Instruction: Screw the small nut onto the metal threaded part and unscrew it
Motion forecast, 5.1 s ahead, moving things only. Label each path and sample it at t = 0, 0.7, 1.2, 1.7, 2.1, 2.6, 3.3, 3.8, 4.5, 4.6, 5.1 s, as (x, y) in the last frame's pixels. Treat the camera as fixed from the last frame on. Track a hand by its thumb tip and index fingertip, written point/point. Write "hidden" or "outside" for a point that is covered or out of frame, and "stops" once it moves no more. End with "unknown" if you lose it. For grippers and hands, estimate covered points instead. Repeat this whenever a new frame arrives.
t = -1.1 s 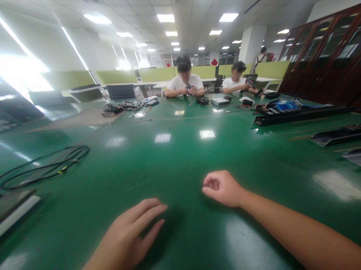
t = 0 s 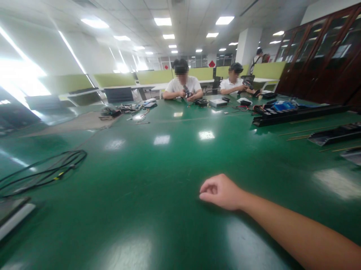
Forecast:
metal threaded part: hidden hidden hidden (117, 199) (184, 182) (185, 185) (188, 186) (189, 183) (192, 187) (192, 188) (195, 190)

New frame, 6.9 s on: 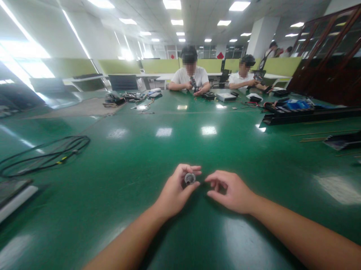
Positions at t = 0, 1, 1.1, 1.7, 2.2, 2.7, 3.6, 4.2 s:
metal threaded part: (190, 178) (201, 184) (201, 185) (203, 187) (202, 186) (202, 186) (201, 185) (200, 183)
left hand: (199, 183)/(193, 175) (202, 191)/(202, 181) (202, 192)/(202, 182) (204, 193)/(203, 185) (204, 193)/(203, 185) (204, 194)/(202, 185) (202, 192)/(201, 183) (201, 191)/(200, 182)
right hand: (210, 194)/(206, 184) (211, 191)/(206, 182) (211, 191)/(205, 183) (210, 192)/(206, 187) (210, 190)/(206, 189) (211, 190)/(208, 189) (210, 189)/(209, 187) (211, 186)/(210, 185)

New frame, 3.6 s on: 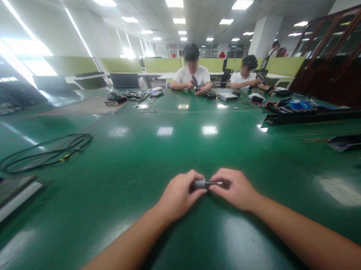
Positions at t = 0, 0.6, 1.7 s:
left hand: (203, 191)/(203, 182) (203, 190)/(202, 181) (199, 185)/(200, 173)
right hand: (212, 188)/(210, 186) (212, 185)/(211, 185) (215, 180)/(215, 180)

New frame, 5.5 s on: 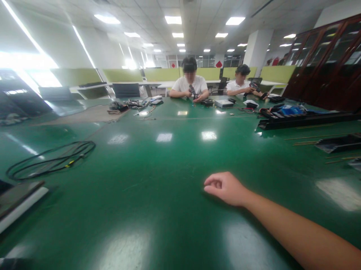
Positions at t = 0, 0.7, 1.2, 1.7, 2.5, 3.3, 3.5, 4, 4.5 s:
metal threaded part: hidden hidden (180, 174) (191, 184) (192, 186) (192, 186) (193, 187) (192, 186) (194, 180)

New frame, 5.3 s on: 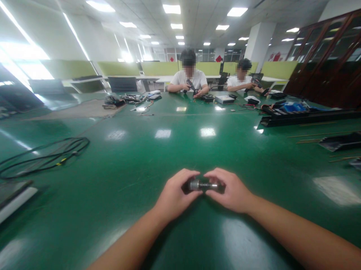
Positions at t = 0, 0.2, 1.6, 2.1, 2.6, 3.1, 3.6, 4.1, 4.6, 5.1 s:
left hand: (200, 191)/(201, 178) (201, 192)/(201, 184) (202, 194)/(202, 186) (202, 193)/(202, 185) (201, 194)/(202, 186) (200, 193)/(201, 186) (199, 192)/(200, 185) (196, 189)/(197, 181) (195, 187)/(194, 180) (193, 186)/(194, 178)
right hand: (210, 192)/(205, 180) (210, 193)/(204, 182) (208, 194)/(204, 191) (207, 192)/(204, 191) (208, 193)/(204, 191) (208, 193)/(205, 191) (208, 191)/(207, 189) (210, 188)/(209, 187) (211, 185)/(211, 185) (211, 185)/(211, 184)

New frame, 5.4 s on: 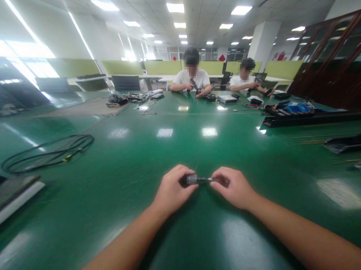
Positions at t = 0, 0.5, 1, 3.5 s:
metal threaded part: (196, 179) (195, 178) (181, 162) hidden
left hand: (195, 184)/(196, 176) (195, 183)/(194, 176) (186, 165)/(184, 162) (208, 190)/(212, 189)
right hand: (213, 183)/(213, 183) (213, 181)/(214, 182) (219, 173)/(225, 188) (209, 188)/(214, 194)

